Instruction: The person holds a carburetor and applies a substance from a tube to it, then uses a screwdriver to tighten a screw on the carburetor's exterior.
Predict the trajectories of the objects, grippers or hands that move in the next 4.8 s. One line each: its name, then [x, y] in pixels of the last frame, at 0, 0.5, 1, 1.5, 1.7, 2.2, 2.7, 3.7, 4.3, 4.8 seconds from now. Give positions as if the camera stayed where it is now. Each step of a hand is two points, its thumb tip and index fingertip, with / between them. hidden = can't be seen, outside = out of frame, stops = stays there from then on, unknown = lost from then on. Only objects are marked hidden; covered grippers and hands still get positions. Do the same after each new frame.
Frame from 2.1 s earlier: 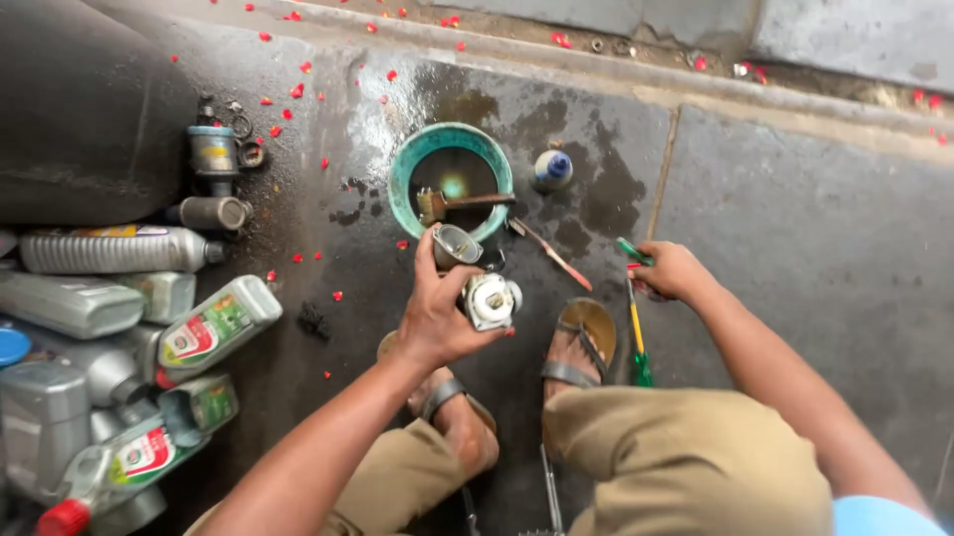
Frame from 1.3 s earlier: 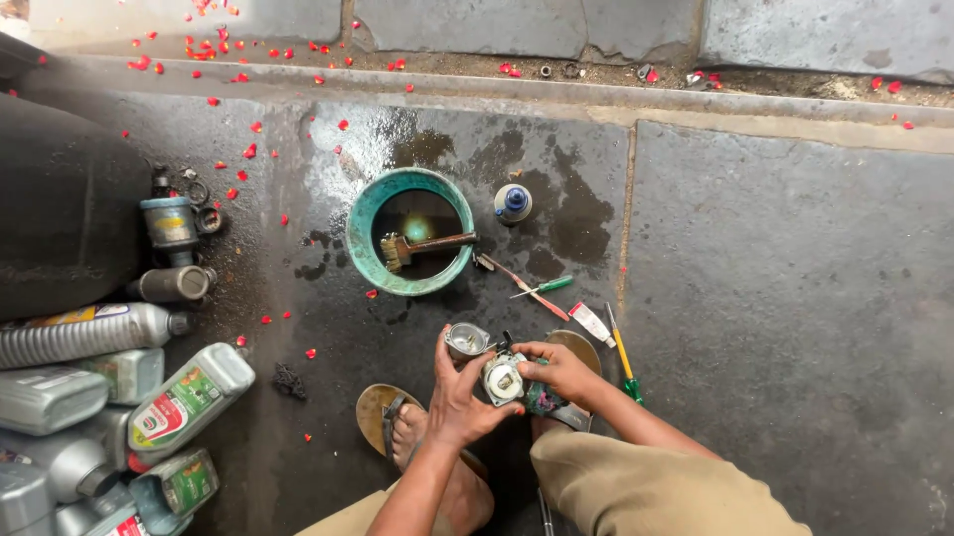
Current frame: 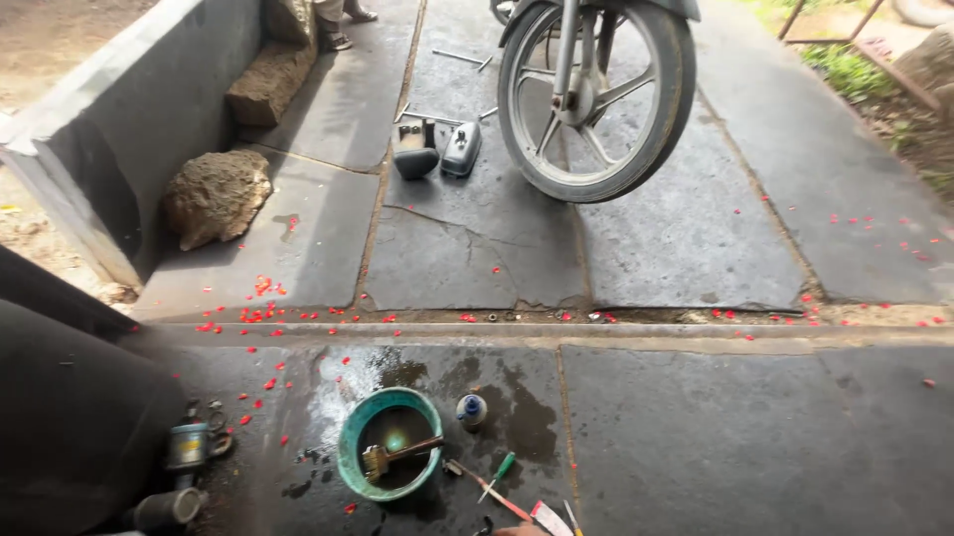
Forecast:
metal carburetor float bowl: outside outside [635, 521] [621, 516] stops
white and red squeeze tube: [550, 520] [550, 520] [550, 520] [550, 520] [550, 520] [550, 520] [550, 520] outside outside outside
left hand: outside/[455, 528] outside/[476, 529] outside/[484, 525] [536, 533]/[524, 510] outside/[471, 529] outside outside outside outside outside
right hand: [500, 519]/[500, 500] outside/[469, 535] [609, 526]/[647, 508] [523, 497]/[501, 483] [528, 502]/[519, 491] outside outside [481, 503]/[476, 486] [544, 486]/[514, 459] [518, 480]/[511, 468]

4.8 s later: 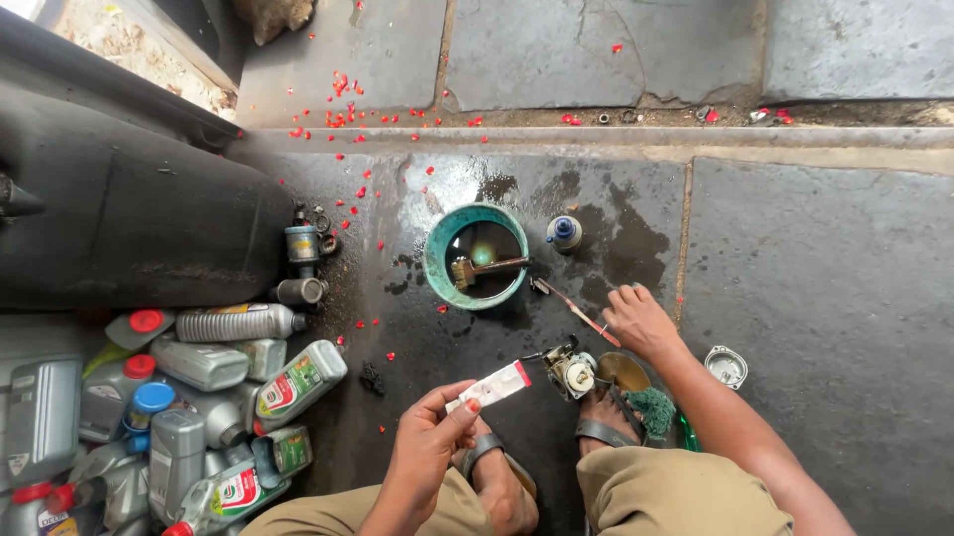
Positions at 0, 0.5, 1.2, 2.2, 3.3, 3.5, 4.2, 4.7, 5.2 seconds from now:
white and red squeeze tube: [490, 389] [513, 333] [500, 373] [493, 348] [492, 352] [489, 352] [498, 355] [519, 366] [515, 371]
small green-handled screwdriver: [614, 316] [641, 290] [468, 455] [500, 425] hidden hidden [496, 439] [480, 436] [486, 495]
left hand: [473, 404]/[479, 388] [468, 384]/[481, 361] [431, 423]/[437, 398] [434, 410]/[460, 399] [430, 430]/[430, 385] [432, 427]/[426, 381] [446, 419]/[458, 404] [458, 432]/[480, 413] [450, 444]/[472, 424]
right hand: [621, 322]/[616, 310] [637, 299]/[631, 282] [478, 440]/[472, 423] [497, 403]/[493, 350] [462, 443]/[446, 411] [458, 444]/[442, 412] [493, 412]/[496, 378] [486, 403]/[482, 401] [489, 402]/[488, 415]

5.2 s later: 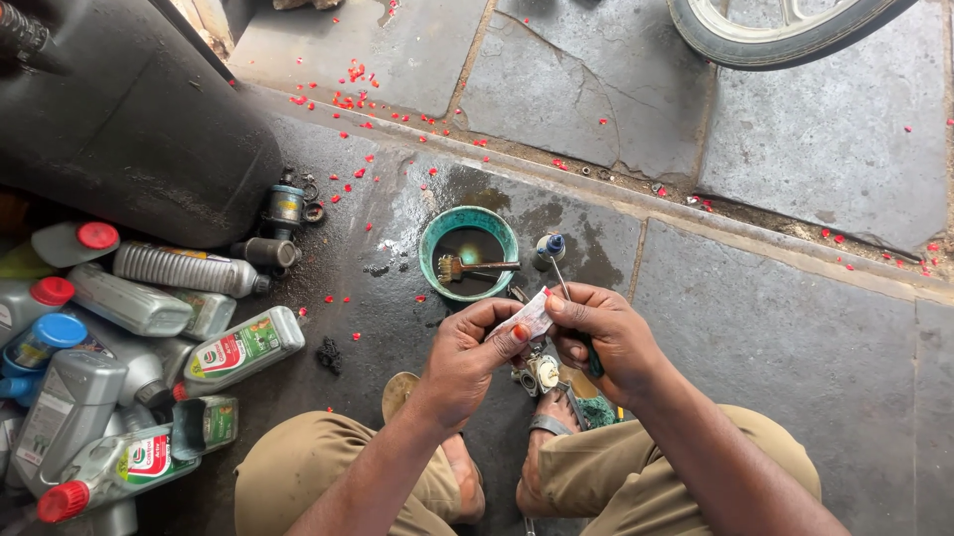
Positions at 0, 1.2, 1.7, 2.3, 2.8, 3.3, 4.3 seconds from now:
white and red squeeze tube: [526, 317] [524, 316] [519, 315] [494, 292] [488, 276] [506, 315] [699, 412]
small green-handled screwdriver: [587, 345] [578, 352] [571, 352] [542, 324] [561, 363] [564, 295] [728, 407]
left hand: [523, 329]/[535, 322] [518, 321]/[529, 320] [519, 320]/[530, 322] [493, 311]/[494, 283] [487, 309]/[482, 268] [502, 326]/[510, 304] [510, 317]/[477, 269]
right hand: [557, 301]/[549, 316] [551, 308]/[535, 311] [550, 306]/[535, 306] [522, 325]/[513, 272] [532, 328]/[500, 280] [534, 298]/[561, 250] [695, 402]/[730, 378]

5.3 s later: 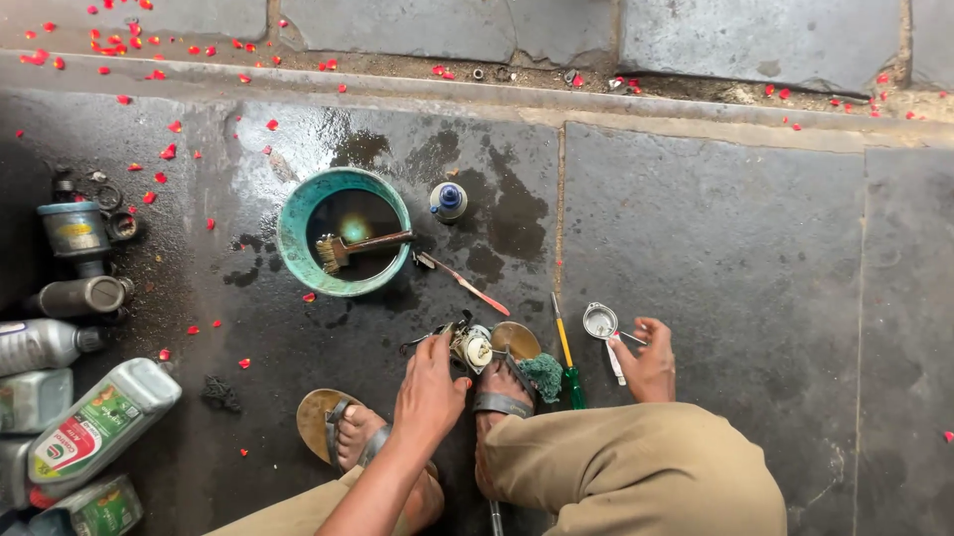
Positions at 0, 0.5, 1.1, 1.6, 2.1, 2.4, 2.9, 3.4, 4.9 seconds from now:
metal carburetor float bowl: [599, 320] [604, 301] [375, 301] [354, 309] [392, 347] [378, 348] [368, 339] [338, 324] [367, 332]
left hand: [463, 382]/[443, 333] [455, 360]/[430, 312] [387, 393]/[281, 336] [307, 496]/[259, 377] outside/[338, 388] outside/[331, 385] outside/[309, 382] [290, 527]/[268, 371] [344, 501]/[294, 389]
right hand: [611, 344]/[642, 321] [583, 309]/[630, 272] [315, 473]/[414, 270] [420, 390]/[398, 391] [404, 385]/[378, 399] [409, 388]/[369, 404] [391, 400]/[355, 413] [394, 400]/[362, 413] [412, 383]/[357, 413]

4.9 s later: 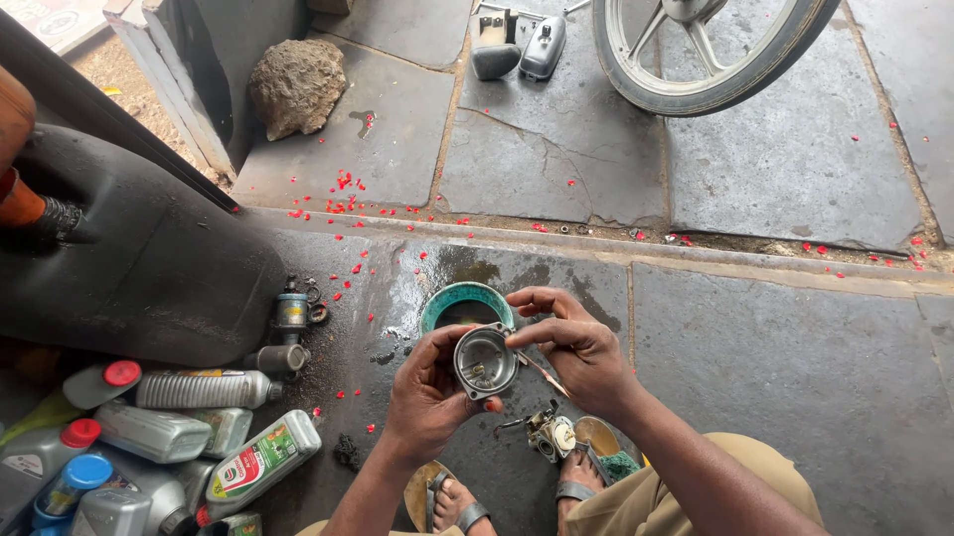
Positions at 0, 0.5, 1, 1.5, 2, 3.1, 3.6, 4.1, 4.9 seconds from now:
metal carburetor float bowl: [486, 360] [467, 345] [460, 337] [461, 339] [460, 338] [449, 331] [471, 336] [464, 328] [454, 335]
left hand: [497, 402]/[476, 331] [487, 384]/[454, 309] [485, 375]/[458, 318] [481, 371]/[450, 318] [480, 369]/[456, 317] [480, 353]/[426, 316] [491, 369]/[448, 317] [487, 360]/[453, 306] [477, 363]/[436, 308]
right hand: [537, 346]/[510, 346] [521, 359]/[503, 356] [526, 346]/[502, 328] [514, 360]/[490, 335] [523, 358]/[491, 346] [507, 391]/[471, 379] [512, 334]/[515, 299] [526, 332]/[506, 313] [516, 349]/[489, 330]

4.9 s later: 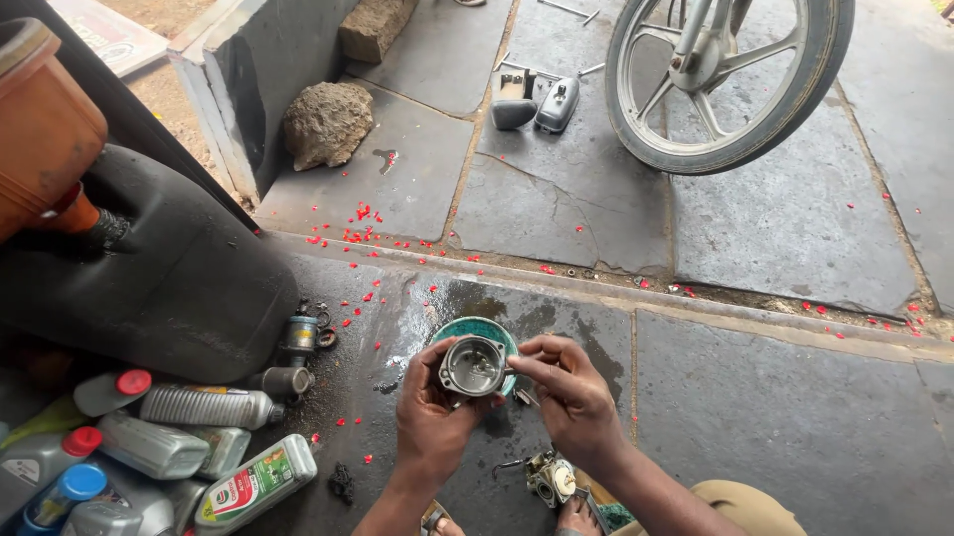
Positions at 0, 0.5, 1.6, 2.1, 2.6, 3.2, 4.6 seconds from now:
metal carburetor float bowl: [474, 366] [487, 381] [454, 367] [466, 364] [454, 361] [456, 364] [471, 364]
left hand: [494, 395]/[458, 339] [503, 410]/[476, 353] [482, 379]/[440, 342] [492, 389]/[457, 340] [484, 381]/[443, 341] [469, 382]/[435, 340] [490, 396]/[467, 347]
right hand: [532, 385]/[508, 364] [546, 389]/[508, 368] [494, 438]/[468, 392] [490, 442]/[478, 369] [501, 431]/[481, 372] [482, 479]/[458, 390] [532, 398]/[521, 370]

